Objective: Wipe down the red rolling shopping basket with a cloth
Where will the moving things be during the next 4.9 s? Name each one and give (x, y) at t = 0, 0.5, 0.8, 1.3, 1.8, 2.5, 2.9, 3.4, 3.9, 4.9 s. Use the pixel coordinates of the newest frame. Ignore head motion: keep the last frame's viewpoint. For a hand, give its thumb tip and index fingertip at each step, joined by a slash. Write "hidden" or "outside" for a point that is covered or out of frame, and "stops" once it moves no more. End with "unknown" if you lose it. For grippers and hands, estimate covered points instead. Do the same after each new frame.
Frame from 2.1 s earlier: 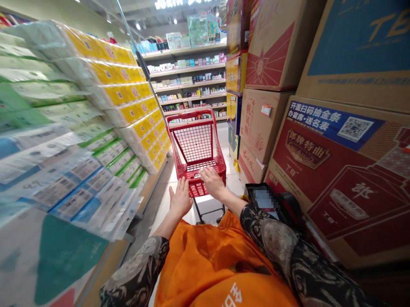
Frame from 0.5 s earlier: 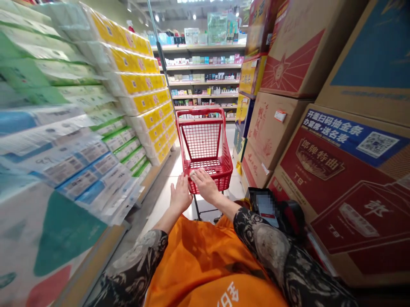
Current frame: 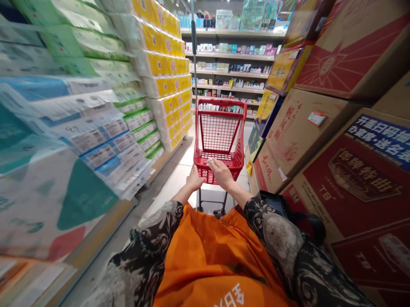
red rolling shopping basket: (219, 141) (217, 138) (217, 137) (211, 138) (208, 140) (207, 140) (208, 139) (208, 140) (207, 139) (213, 144)
small white cloth: (211, 163) (206, 157) (201, 159) (196, 171) (200, 166) (214, 171) (209, 170) (197, 172) (188, 174) (229, 165)
right hand: (212, 167)/(208, 161) (208, 161)/(204, 155) (204, 166)/(197, 161) (202, 177)/(196, 170) (203, 172)/(196, 167) (216, 177)/(211, 170) (211, 178)/(207, 170) (201, 180)/(195, 172) (190, 181)/(183, 175) (233, 170)/(228, 162)

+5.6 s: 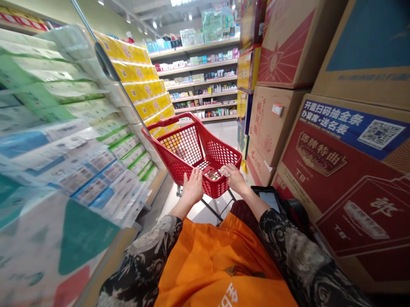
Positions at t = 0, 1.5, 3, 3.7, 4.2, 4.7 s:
red rolling shopping basket: (195, 157) (194, 163) (189, 171) (185, 169) stops
small white cloth: (223, 171) (227, 166) (198, 168) (181, 172) (171, 170) (165, 169)
left hand: (201, 186)/(202, 171) (189, 179)/(189, 163) (187, 181)/(191, 165) (177, 176)/(177, 171) (172, 172)/(168, 167) (165, 172)/(164, 164)
right hand: (230, 174)/(220, 169) (229, 171)/(224, 162) (199, 175)/(193, 165) (216, 179)/(212, 166) (212, 181)/(212, 167) (213, 182)/(212, 167)

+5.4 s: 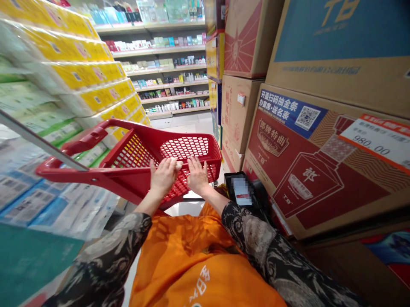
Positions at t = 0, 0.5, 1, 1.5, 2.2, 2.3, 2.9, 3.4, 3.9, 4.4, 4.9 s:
red rolling shopping basket: (160, 165) (160, 163) (163, 162) (159, 160) (157, 161) (158, 161) (159, 161) (164, 159) (163, 165) (144, 174) (146, 172)
small white cloth: (179, 164) (158, 166) (147, 166) (179, 161) (206, 159) (205, 160) (200, 160) (188, 161) (113, 163) outside (22, 110)
left hand: (180, 169)/(178, 160) (158, 169)/(157, 159) (146, 169)/(147, 160) (179, 170)/(180, 156) (160, 178)/(160, 163) (160, 179)/(160, 164) (161, 180)/(160, 164) (155, 182)/(152, 164) (107, 189)/(90, 175) (70, 175)/(40, 156) (80, 180)/(59, 161)
right hand: (191, 176)/(189, 160) (191, 177)/(189, 161) (191, 174)/(187, 160) (184, 174)/(179, 159) (208, 163)/(206, 154) (205, 165)/(203, 155) (203, 166)/(198, 157) (194, 167)/(187, 159) (125, 175)/(111, 167) outside (41, 123)/(18, 121)

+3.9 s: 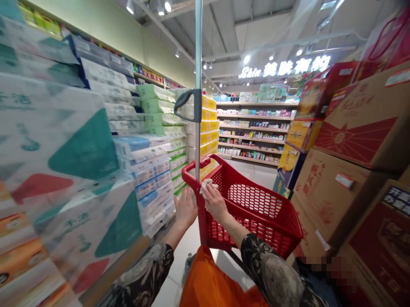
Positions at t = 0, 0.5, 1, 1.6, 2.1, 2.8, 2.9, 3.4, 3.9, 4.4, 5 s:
red rolling shopping basket: (240, 207) (230, 208) (229, 207) (238, 201) stops
small white cloth: (206, 186) (193, 131) (194, 144) (194, 175) (198, 192) (223, 197) (224, 201) (247, 210) (265, 219) (275, 225) (252, 213)
left hand: (194, 203)/(190, 187) (188, 184)/(184, 167) (188, 189)/(186, 172) (189, 204)/(188, 187) (192, 215)/(192, 197) (210, 221)/(210, 203) (215, 225)/(217, 207) (232, 231)/(232, 211) (245, 236)/(247, 216) (255, 242)/(260, 223) (239, 227)/(241, 210)
right hand: (208, 198)/(203, 189) (195, 138)/(188, 134) (196, 152)/(189, 148) (196, 186)/(191, 183) (204, 201)/(196, 197) (224, 206)/(217, 200) (225, 211)/(217, 206) (247, 222)/(240, 214) (269, 232)/(260, 221) (281, 239)/(271, 227) (256, 221)/(248, 213)

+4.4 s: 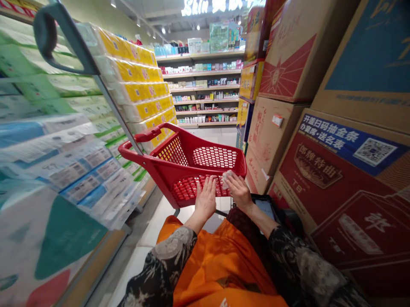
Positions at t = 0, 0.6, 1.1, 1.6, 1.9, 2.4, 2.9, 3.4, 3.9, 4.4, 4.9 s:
red rolling shopping basket: (189, 166) (189, 166) (188, 166) (185, 166) (184, 166) (183, 167) (181, 167) (181, 167) (180, 167) (182, 167) (184, 167)
small white cloth: (227, 178) (206, 175) (194, 174) (186, 179) (182, 175) (176, 180) (171, 183) (152, 177) (157, 183) (183, 183) (200, 184)
left hand: (212, 198)/(215, 181) (197, 191)/(196, 175) (184, 190)/(183, 175) (192, 191)/(195, 180) (182, 194)/(188, 179) (164, 192)/(163, 178) (158, 193)/(158, 179) (146, 194)/(145, 179) (144, 199)/(141, 182) (173, 198)/(172, 182) (191, 197)/(191, 180)
right hand: (232, 187)/(224, 181) (211, 180)/(203, 176) (198, 180)/(190, 177) (189, 183)/(181, 174) (187, 181)/(178, 178) (179, 188)/(171, 187) (174, 189)/(166, 189) (155, 183)/(147, 184) (159, 191)/(152, 190) (182, 192)/(176, 191) (202, 194)/(194, 193)

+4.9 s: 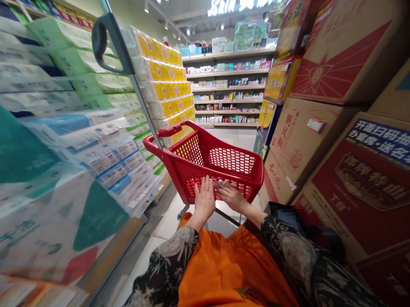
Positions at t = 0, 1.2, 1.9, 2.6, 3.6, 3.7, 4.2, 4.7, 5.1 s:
red rolling shopping basket: (206, 166) (207, 166) (205, 167) (216, 170) (219, 178) (219, 174) (224, 170) (221, 170) (236, 166)
small white cloth: (220, 185) (245, 181) (228, 169) (207, 165) (157, 105) (150, 84) (188, 157) (207, 161) (216, 162)
left hand: (210, 197)/(211, 180) (201, 175)/(200, 162) (201, 180)/(199, 162) (201, 183)/(203, 165) (170, 168)/(160, 148) (171, 167)/(160, 145) (164, 172)/(160, 151) (181, 169)/(178, 156) (212, 173)/(212, 155)
right hand: (222, 195)/(214, 193) (246, 194)/(238, 184) (230, 171)/(225, 167) (213, 171)/(206, 160) (166, 121)/(150, 118) (159, 103)/(144, 95) (194, 168)/(182, 159) (213, 168)/(205, 157) (218, 174)/(215, 159)

